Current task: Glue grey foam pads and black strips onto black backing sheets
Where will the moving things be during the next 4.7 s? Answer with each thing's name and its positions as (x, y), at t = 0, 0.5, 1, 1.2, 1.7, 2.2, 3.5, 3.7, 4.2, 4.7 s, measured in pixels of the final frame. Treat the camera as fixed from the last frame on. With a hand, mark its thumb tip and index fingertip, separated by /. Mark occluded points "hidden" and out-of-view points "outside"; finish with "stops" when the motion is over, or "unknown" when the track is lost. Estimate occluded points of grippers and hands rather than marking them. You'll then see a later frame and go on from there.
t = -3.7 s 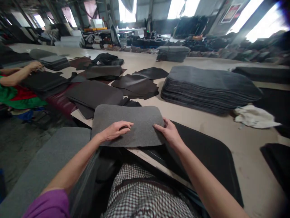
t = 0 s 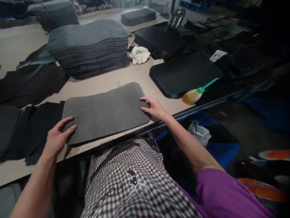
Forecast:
grey foam pad: (106, 113) (114, 113) (113, 114) (114, 113) (114, 114) (110, 115) stops
left hand: (77, 124)/(74, 117) (76, 127)/(74, 119) (75, 131)/(73, 123) (77, 131)/(75, 123) (77, 134)/(83, 125) (88, 119)/(89, 112) (98, 121)/(92, 110) (101, 123)/(97, 112) stops
right hand: (143, 108)/(140, 100) (142, 113)/(136, 111) (143, 114)/(136, 114) (142, 114)/(137, 113) (137, 117)/(135, 113) (138, 117)/(135, 114) (137, 115)/(134, 113) (135, 113)/(134, 112) (120, 123)/(110, 114) (105, 118)/(97, 109)

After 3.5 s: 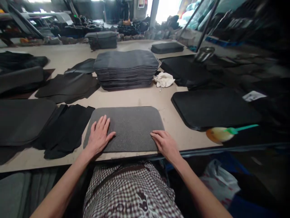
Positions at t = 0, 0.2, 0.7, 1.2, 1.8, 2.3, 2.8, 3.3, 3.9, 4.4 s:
glue bottle with green nozzle: (221, 134) (221, 134) (221, 134) (221, 134) (221, 134) (201, 130) (176, 124) (100, 131) (84, 137) (96, 109)
left hand: (114, 132)/(111, 120) (117, 135)/(115, 123) (116, 136)/(116, 123) (116, 136)/(115, 123) (116, 136)/(115, 123) (117, 135)/(114, 124) (119, 134)/(115, 123) (120, 139)/(118, 128) (120, 138)/(116, 126) (119, 138)/(115, 125)
right hand: (154, 138)/(150, 135) (152, 135)/(151, 134) (135, 141)/(127, 129) (122, 132)/(117, 121) (204, 133)/(208, 130) unknown

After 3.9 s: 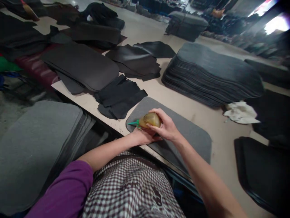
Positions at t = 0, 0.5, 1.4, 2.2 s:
glue bottle with green nozzle: (150, 121) (162, 101) (195, 116) (281, 178)
left hand: (161, 138)/(161, 124) (163, 138)/(163, 124) (160, 131)/(160, 117) (154, 120)/(155, 116)
right hand: (147, 125)/(149, 113) (159, 102)/(164, 94) (192, 116)/(199, 109) (275, 176)/outside

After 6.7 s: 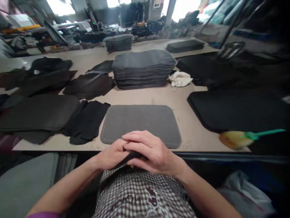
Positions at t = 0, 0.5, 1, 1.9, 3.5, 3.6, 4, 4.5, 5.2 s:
black strip: (128, 159) (149, 139) (155, 131) (156, 127) (155, 123) stops
black strip: hidden hidden hidden hidden hidden hidden hidden (78, 101) (113, 150)
left hand: (140, 154)/(140, 157) (145, 130)/(144, 131) (152, 108)/(150, 109) (154, 106)/(153, 107) (141, 110)/(143, 106) (119, 113)/(122, 109) (96, 123)/(96, 124) (68, 104)/(69, 106) (129, 146)/(129, 144)
right hand: (129, 163)/(123, 147) (156, 141)/(156, 141) (164, 140)/(163, 135) (166, 133)/(164, 133) (162, 143)/(156, 141) (162, 141)/(157, 142) (152, 137)/(148, 137) (149, 138)/(145, 137) (117, 149)/(111, 144)

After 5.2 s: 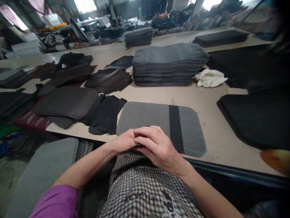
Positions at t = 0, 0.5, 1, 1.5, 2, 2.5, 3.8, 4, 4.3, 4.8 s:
glue bottle with green nozzle: (277, 161) (277, 161) (277, 161) (277, 161) (277, 161) (277, 161) outside outside outside outside
black strip: (136, 147) (148, 135) (138, 123) (139, 121) (139, 120) (138, 121) (148, 114) stops
black fabric sheet: (258, 120) (258, 120) (258, 120) (258, 120) (258, 120) (258, 120) (258, 120) (258, 120) outside outside
left hand: (151, 146)/(150, 143) (141, 123)/(140, 125) (138, 103)/(137, 104) (141, 103)/(140, 103) (141, 102)/(140, 103) (141, 103)/(139, 103) (229, 126)/(228, 114) (250, 132)/(246, 116) (245, 120)/(240, 121) (250, 117)/(245, 117)
right hand: (139, 147)/(134, 141) (148, 134)/(148, 136) (140, 135)/(139, 131) (139, 131)/(139, 129) (139, 130)/(139, 129) (137, 134)/(137, 134) outside (284, 157)/outside outside unknown

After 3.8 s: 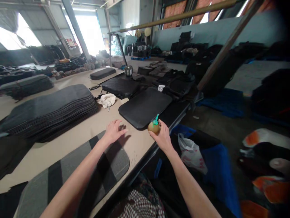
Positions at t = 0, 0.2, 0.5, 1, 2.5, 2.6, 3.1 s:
glue bottle with green nozzle: (154, 127) (154, 127) (170, 115) stops
black fabric sheet: (145, 107) (145, 107) (146, 108) (145, 107) (112, 160) (109, 161) (67, 156)
left hand: (126, 130)/(122, 122) (136, 125)/(130, 117) (131, 120)/(130, 121) (129, 118)/(129, 119) (78, 172)/(78, 162) (76, 172)/(76, 161) outside
right hand: (151, 131)/(158, 122) (149, 130)/(154, 122) (164, 117)/(173, 112) unknown

